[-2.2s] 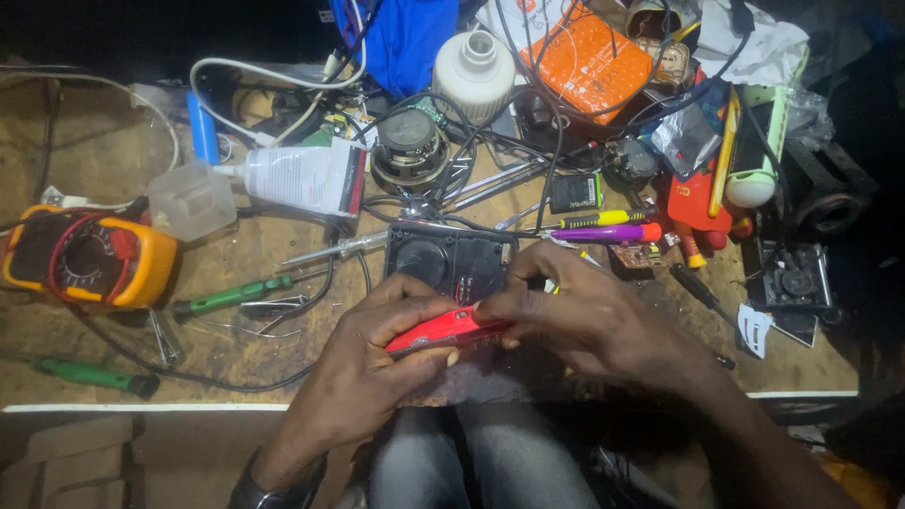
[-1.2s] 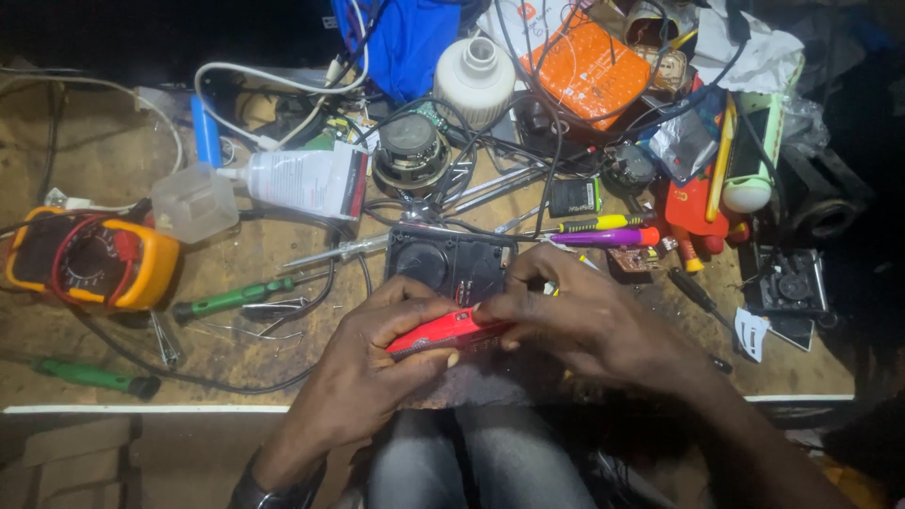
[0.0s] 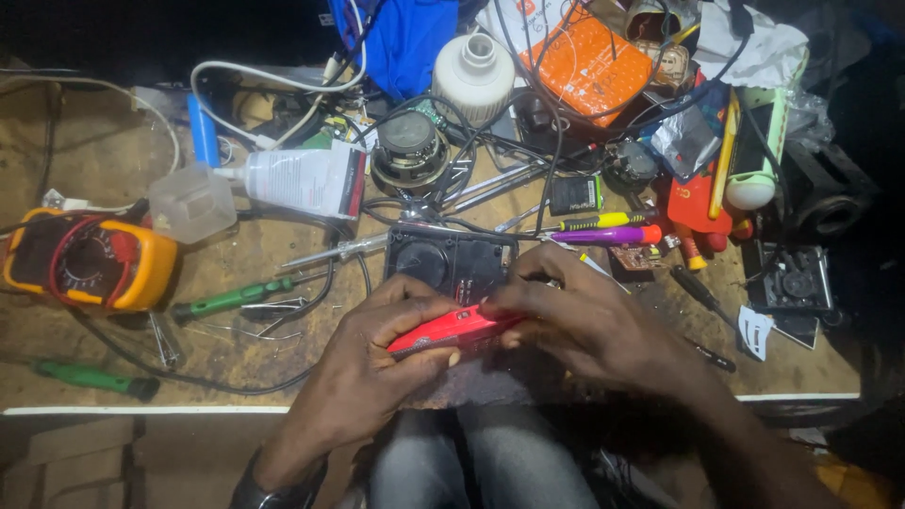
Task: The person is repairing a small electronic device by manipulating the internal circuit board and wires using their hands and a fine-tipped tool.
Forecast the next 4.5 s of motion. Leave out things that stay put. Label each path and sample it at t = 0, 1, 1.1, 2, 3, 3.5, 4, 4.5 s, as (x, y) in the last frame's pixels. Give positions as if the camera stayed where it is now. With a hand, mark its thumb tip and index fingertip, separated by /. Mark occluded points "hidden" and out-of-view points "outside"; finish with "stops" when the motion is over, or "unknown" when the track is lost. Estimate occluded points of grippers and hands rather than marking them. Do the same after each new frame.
right hand: (512, 337)/(492, 310) (512, 346)/(492, 314) (514, 344)/(495, 310) (491, 346)/(531, 289) (497, 341)/(522, 292) (489, 338)/(523, 291) (512, 336)/(521, 293) (511, 335)/(522, 292)

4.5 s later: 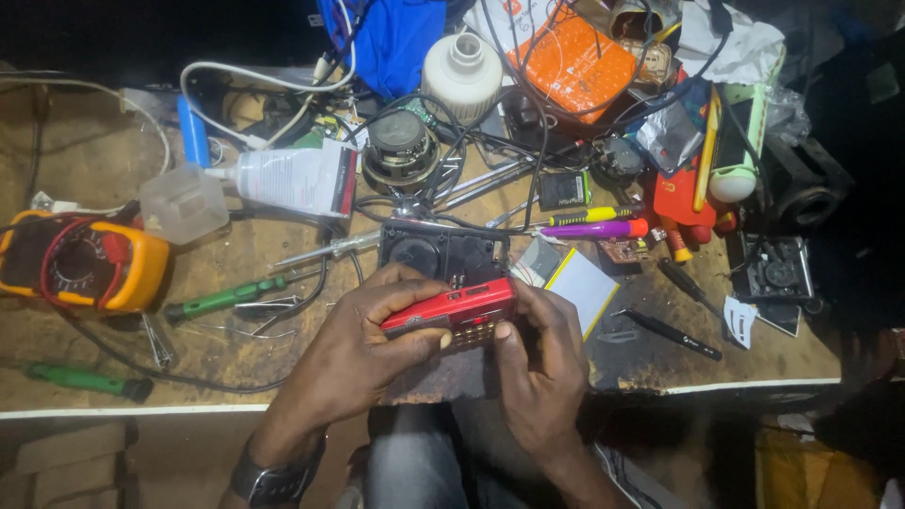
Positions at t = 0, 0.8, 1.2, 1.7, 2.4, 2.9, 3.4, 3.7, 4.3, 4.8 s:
right hand: (509, 325)/(518, 284) (495, 333)/(524, 286) (460, 344)/(521, 284) (462, 342)/(521, 283) (461, 342)/(520, 285) (464, 341)/(519, 285) (463, 342)/(520, 283) (467, 342)/(519, 282) (470, 341)/(520, 284) (474, 339)/(524, 285)

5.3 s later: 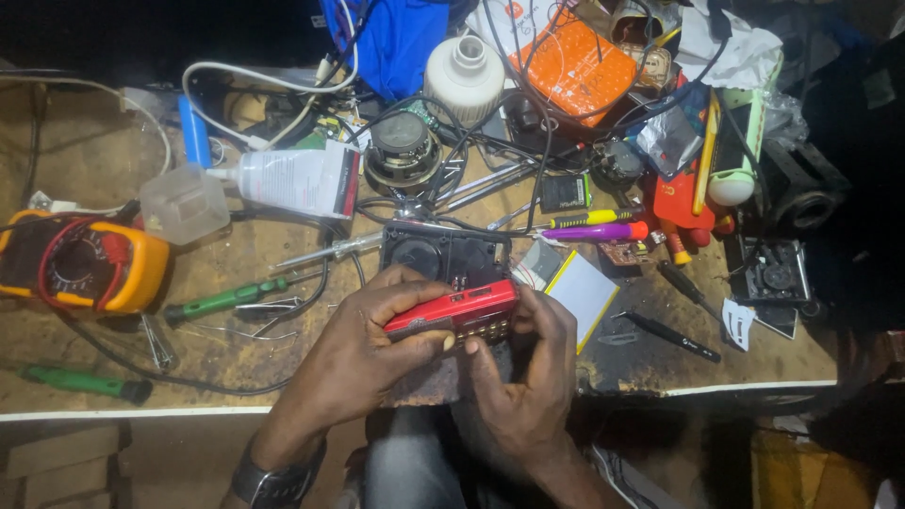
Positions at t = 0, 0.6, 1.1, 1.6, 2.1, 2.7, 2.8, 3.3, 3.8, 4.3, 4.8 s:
small red portable radio: (451, 312) (452, 313) (452, 313) (455, 313) (464, 318) (469, 328) (467, 328) (473, 328) (475, 329) (476, 341) (456, 324)
left hand: (449, 336)/(463, 293) (447, 335)/(462, 293) (444, 339)/(460, 292) (450, 336)/(459, 294) (452, 336)/(458, 290) (465, 347)/(461, 296) (460, 345)/(459, 295) (459, 344)/(457, 291) (465, 347)/(465, 297) (462, 365)/(471, 318) (449, 345)/(445, 300)
right hand: (477, 342)/(527, 288) (486, 343)/(528, 289) (492, 340)/(531, 288) (503, 341)/(536, 293) (519, 347)/(543, 305) (493, 351)/(538, 310) (495, 355)/(540, 310) (507, 354)/(549, 307) (503, 353)/(542, 309) (526, 356)/(549, 307) (589, 347)/(581, 327)

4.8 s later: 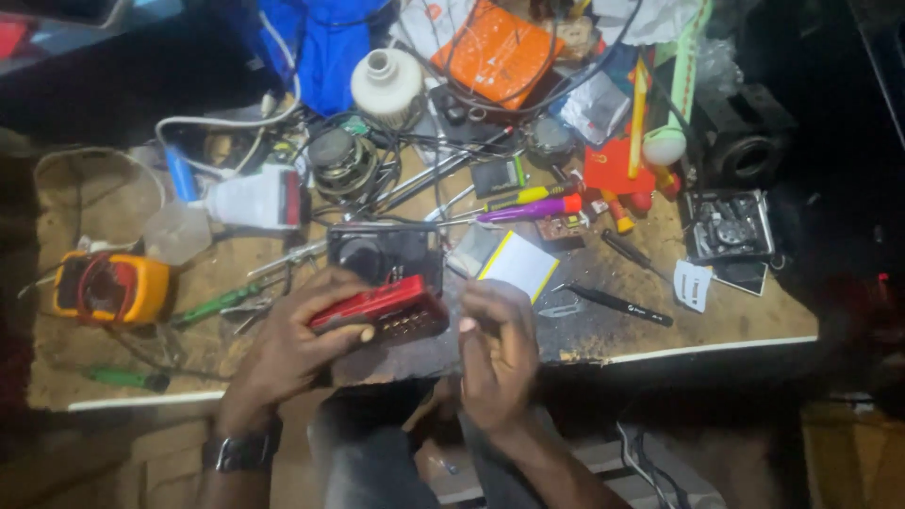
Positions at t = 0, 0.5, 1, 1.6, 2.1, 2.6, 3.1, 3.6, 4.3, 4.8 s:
left hand: (367, 330)/(372, 291) (356, 340)/(362, 307) (361, 335)/(367, 300) (361, 333)/(366, 292) stops
right hand: (471, 320)/(464, 302) (512, 316)/(504, 307) (427, 323)/(434, 292) (425, 324)/(423, 295) (427, 324)/(436, 296) (432, 321)/(436, 296) stops

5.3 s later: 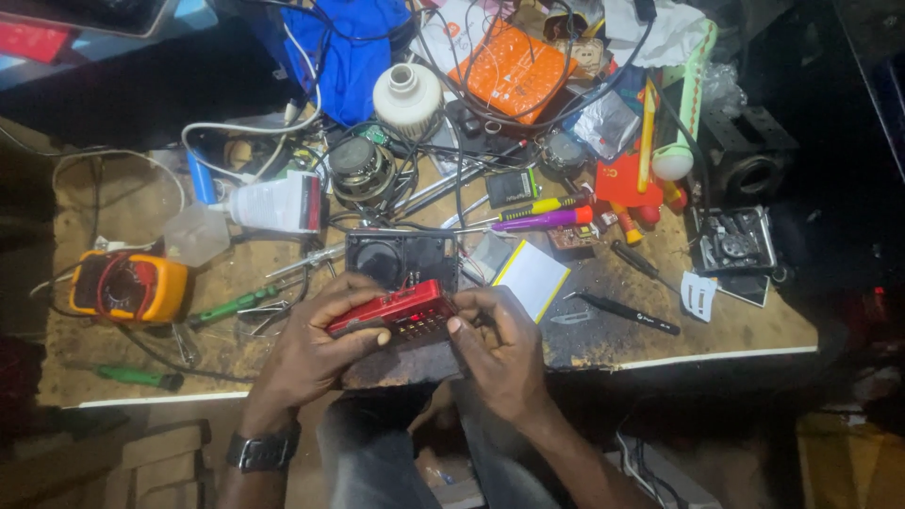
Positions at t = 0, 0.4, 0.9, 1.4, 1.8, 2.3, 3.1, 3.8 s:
left hand: (386, 335)/(392, 297) (386, 335)/(391, 295) (387, 335)/(392, 295) (387, 336)/(392, 296) (386, 337)/(391, 298) (381, 336)/(385, 310) stops
right hand: (457, 319)/(455, 302) (454, 321)/(455, 304) (454, 321)/(452, 303) (455, 324)/(464, 297) (455, 328)/(467, 297) (473, 322)/(473, 296) (482, 317)/(490, 297) (479, 317)/(482, 297)

